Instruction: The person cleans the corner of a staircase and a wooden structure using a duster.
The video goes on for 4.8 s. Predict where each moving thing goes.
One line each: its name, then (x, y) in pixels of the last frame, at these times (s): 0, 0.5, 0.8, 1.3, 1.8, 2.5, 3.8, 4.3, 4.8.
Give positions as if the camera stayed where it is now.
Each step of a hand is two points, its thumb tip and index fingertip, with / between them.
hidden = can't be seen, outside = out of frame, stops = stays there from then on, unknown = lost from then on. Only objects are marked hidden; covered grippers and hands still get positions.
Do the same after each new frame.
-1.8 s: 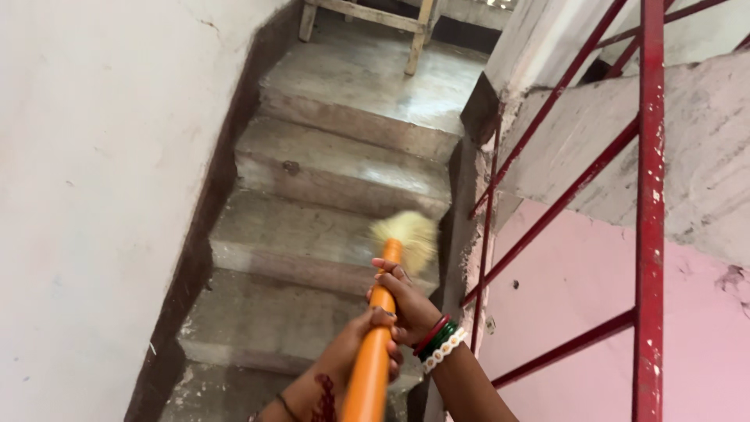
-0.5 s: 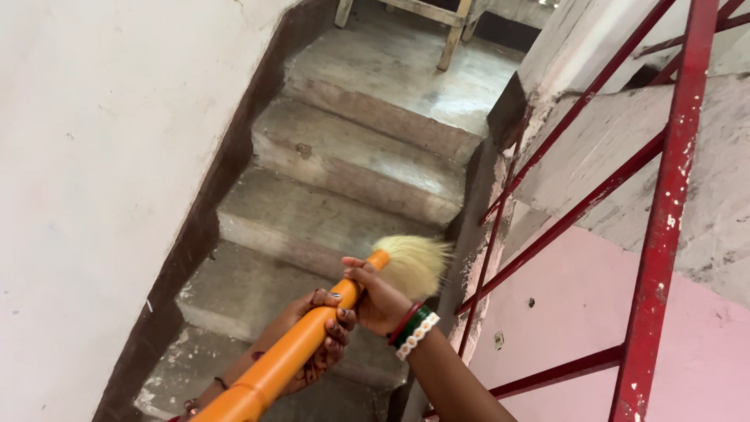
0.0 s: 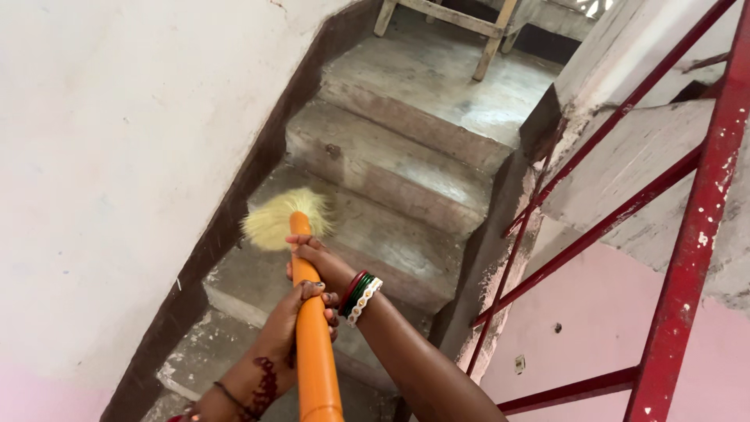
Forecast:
orange-handled broom duster with pale yellow bristles: (305, 264) (346, 284) (343, 299) (310, 268) (356, 288) (303, 265) (328, 279) (347, 292) (310, 261)
left hand: (316, 282)/(321, 292) (315, 299)/(314, 320) (339, 317)/(343, 331) (313, 296)/(315, 310) (344, 298)/(345, 315) (308, 287)/(316, 299) (336, 305)/(340, 320) (341, 298)/(346, 313) (316, 285)/(323, 286)
right hand: (295, 249)/(287, 241) (348, 264)/(344, 255) (339, 281)/(334, 275) (302, 250)/(295, 239) (361, 268)/(355, 259) (296, 246)/(286, 237) (323, 258)/(313, 248) (348, 267)/(342, 263) (302, 245)/(292, 235)

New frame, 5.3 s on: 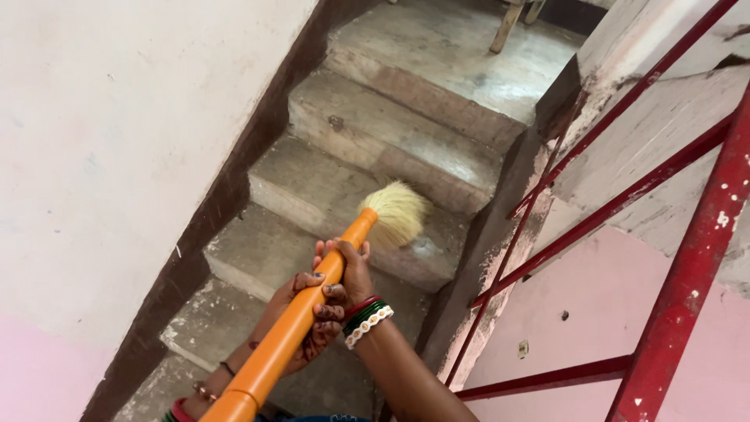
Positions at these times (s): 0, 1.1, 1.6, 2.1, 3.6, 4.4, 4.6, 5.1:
orange-handled broom duster with pale yellow bristles: (335, 261) (320, 296) (281, 281) (335, 294) (336, 300) (319, 286) (301, 285) (236, 288)
left hand: (320, 278)/(325, 294) (309, 313)/(305, 328) (292, 304)/(295, 318) (321, 312)/(321, 331) (337, 318)/(334, 331) (324, 307)/(320, 321) (312, 302)/(309, 314) (237, 315)/(241, 331)
right hand: (336, 235)/(336, 240) (320, 276)/(339, 259) (274, 271)/(280, 250) (334, 271)/(353, 251) (332, 281)/(341, 264) (311, 273)/(317, 254) (292, 273)/(296, 255) (222, 275)/(227, 249)

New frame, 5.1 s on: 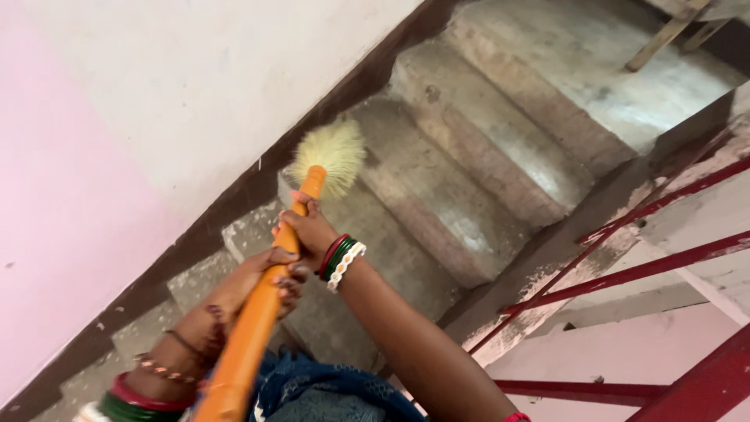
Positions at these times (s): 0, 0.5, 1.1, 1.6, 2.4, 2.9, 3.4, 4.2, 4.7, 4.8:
orange-handled broom duster with pale yellow bristles: (292, 229) (274, 236) (257, 268) (258, 244) (272, 262) (262, 234) (283, 271) (269, 264) (281, 260) (278, 255)
left hand: (288, 252)/(288, 267) (278, 248)/(272, 260) (222, 284)/(213, 305) (255, 260)/(261, 273) (249, 267)/(258, 281) (260, 254)/(268, 262) (273, 277)/(280, 293) (249, 276)/(254, 296) (276, 270)/(289, 285) (277, 265)/(286, 274)
right hand: (282, 213)/(292, 192) (270, 221)/(277, 205) (255, 256)/(269, 242) (257, 227)/(261, 212) (276, 245)/(284, 235) (260, 215)/(263, 200) (286, 251)/(292, 239) (272, 245)/(281, 229) (279, 242)/(282, 231) (275, 235)/(277, 222)

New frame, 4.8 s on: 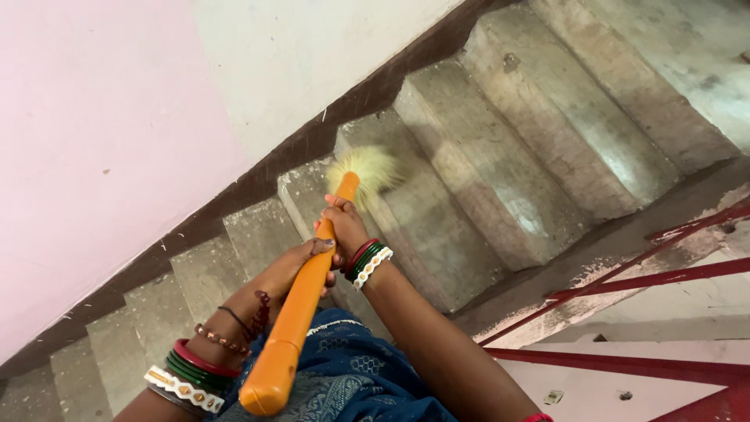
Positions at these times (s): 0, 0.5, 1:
orange-handled broom duster with pale yellow bristles: (327, 230) (339, 251) (345, 248)
left hand: (328, 240)/(335, 251) (318, 252)/(314, 278) (341, 250)/(350, 273)
right hand: (325, 210)/(327, 197) (350, 230)/(368, 217) (351, 227)/(354, 221)

